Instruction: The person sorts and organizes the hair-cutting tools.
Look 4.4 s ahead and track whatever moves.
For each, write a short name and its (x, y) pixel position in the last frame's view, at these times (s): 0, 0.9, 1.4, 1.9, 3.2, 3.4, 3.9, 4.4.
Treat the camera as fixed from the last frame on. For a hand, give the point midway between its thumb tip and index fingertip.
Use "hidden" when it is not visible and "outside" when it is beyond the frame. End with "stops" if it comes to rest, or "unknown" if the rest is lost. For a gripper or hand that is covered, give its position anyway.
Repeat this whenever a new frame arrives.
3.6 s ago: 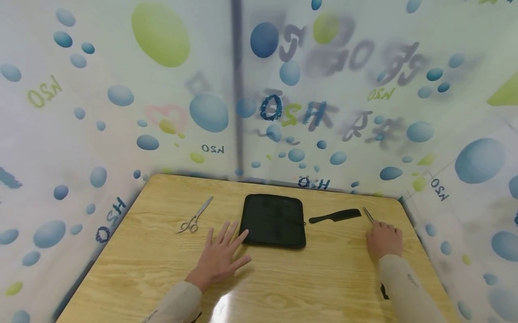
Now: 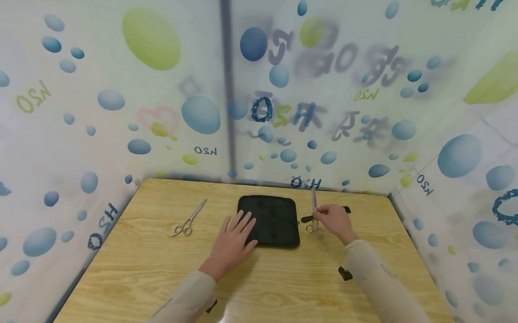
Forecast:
silver thinning shears: (315, 214) (284, 219) (278, 215) (274, 216) (233, 213) stops
left hand: (252, 231) (270, 222) (270, 224) (266, 224) (224, 219) stops
right hand: (309, 214) (280, 218) (273, 219) (273, 221) (284, 228) (283, 228) (284, 233) (284, 234)

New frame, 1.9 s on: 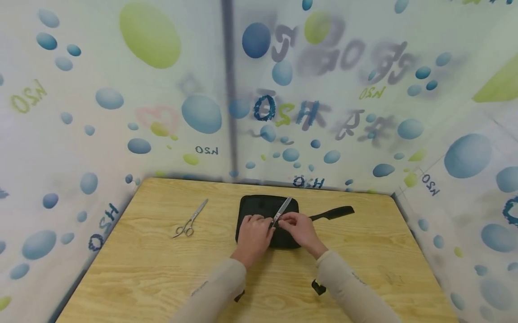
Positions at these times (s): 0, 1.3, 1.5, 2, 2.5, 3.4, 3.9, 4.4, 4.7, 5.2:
silver thinning shears: (277, 217) (235, 214) (233, 215) (231, 215) (234, 215) (239, 215) (239, 215) (241, 219) (242, 219) (246, 218)
black tool case: (268, 221) (268, 221) (268, 222) (269, 226) (270, 229) (270, 229) (270, 234) (269, 239) stops
left hand: (269, 225) (225, 220) (223, 220) (221, 219) (222, 220) (227, 220) (226, 219) (230, 222) (232, 221) (235, 222)
right hand: (275, 222) (286, 228) (285, 229) (286, 233) (287, 235) (287, 236) (287, 241) (288, 245) unknown

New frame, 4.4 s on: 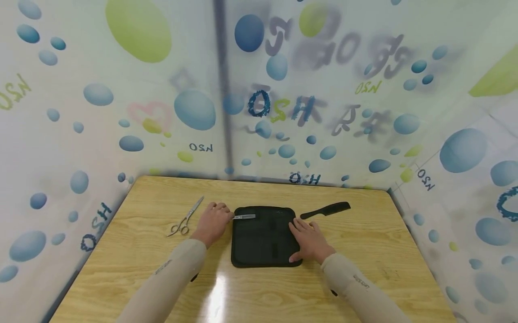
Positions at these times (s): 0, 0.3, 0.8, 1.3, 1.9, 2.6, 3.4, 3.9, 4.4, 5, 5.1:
silver thinning shears: (236, 217) (238, 217) (242, 216) (247, 216) (249, 216) (248, 217) (249, 217) (251, 216) (252, 216) (257, 215) (258, 215)
left hand: (226, 220) (228, 219) (231, 219) (235, 219) (235, 218) (233, 217) (232, 218) (234, 216) (236, 218) (242, 216) (243, 217)

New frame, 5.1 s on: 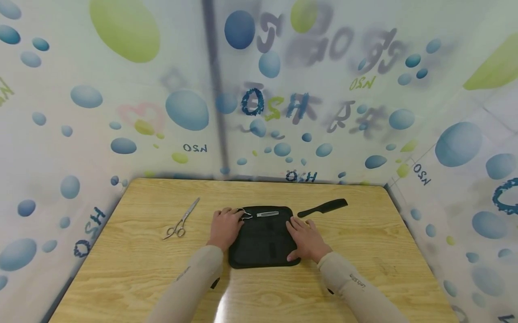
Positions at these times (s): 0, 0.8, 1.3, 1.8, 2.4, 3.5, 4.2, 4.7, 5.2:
silver cutting scissors: (182, 221) (182, 221) (182, 221) (182, 221) (182, 221) (189, 212) (190, 211) (188, 214) (194, 209)
left hand: (240, 217) (243, 217) (244, 217) (244, 217) (225, 209) (181, 221) (179, 218) (182, 222) (191, 213)

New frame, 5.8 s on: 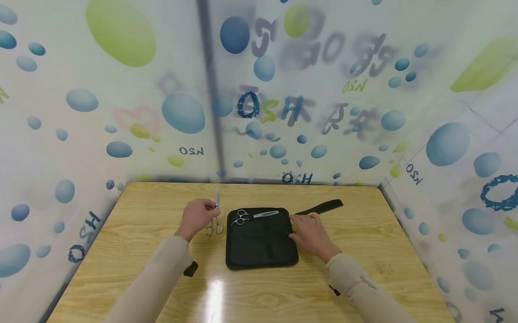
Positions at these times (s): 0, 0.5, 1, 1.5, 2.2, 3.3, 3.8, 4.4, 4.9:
silver cutting scissors: (216, 211) (238, 215) (252, 217) (262, 220) (265, 220) (289, 223) (294, 226) stops
left hand: (213, 210) (234, 211) (248, 214) (258, 218) (263, 220) (234, 226) (231, 243) (229, 247) (231, 248)
right hand: (286, 226) (282, 227) (275, 224) (266, 225) (266, 228) (288, 227) (293, 231) stops

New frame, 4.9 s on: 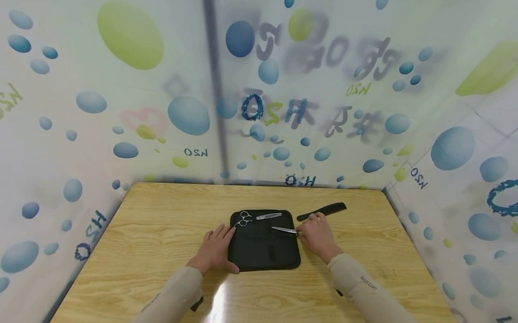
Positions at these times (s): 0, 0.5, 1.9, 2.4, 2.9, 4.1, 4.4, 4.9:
silver cutting scissors: (295, 231) (293, 232) (286, 229) (284, 228) (283, 228) (277, 229) (274, 229) (273, 229)
right hand: (294, 234) (292, 233) (286, 228) (284, 228) (284, 228) (277, 227) (274, 228) (272, 227)

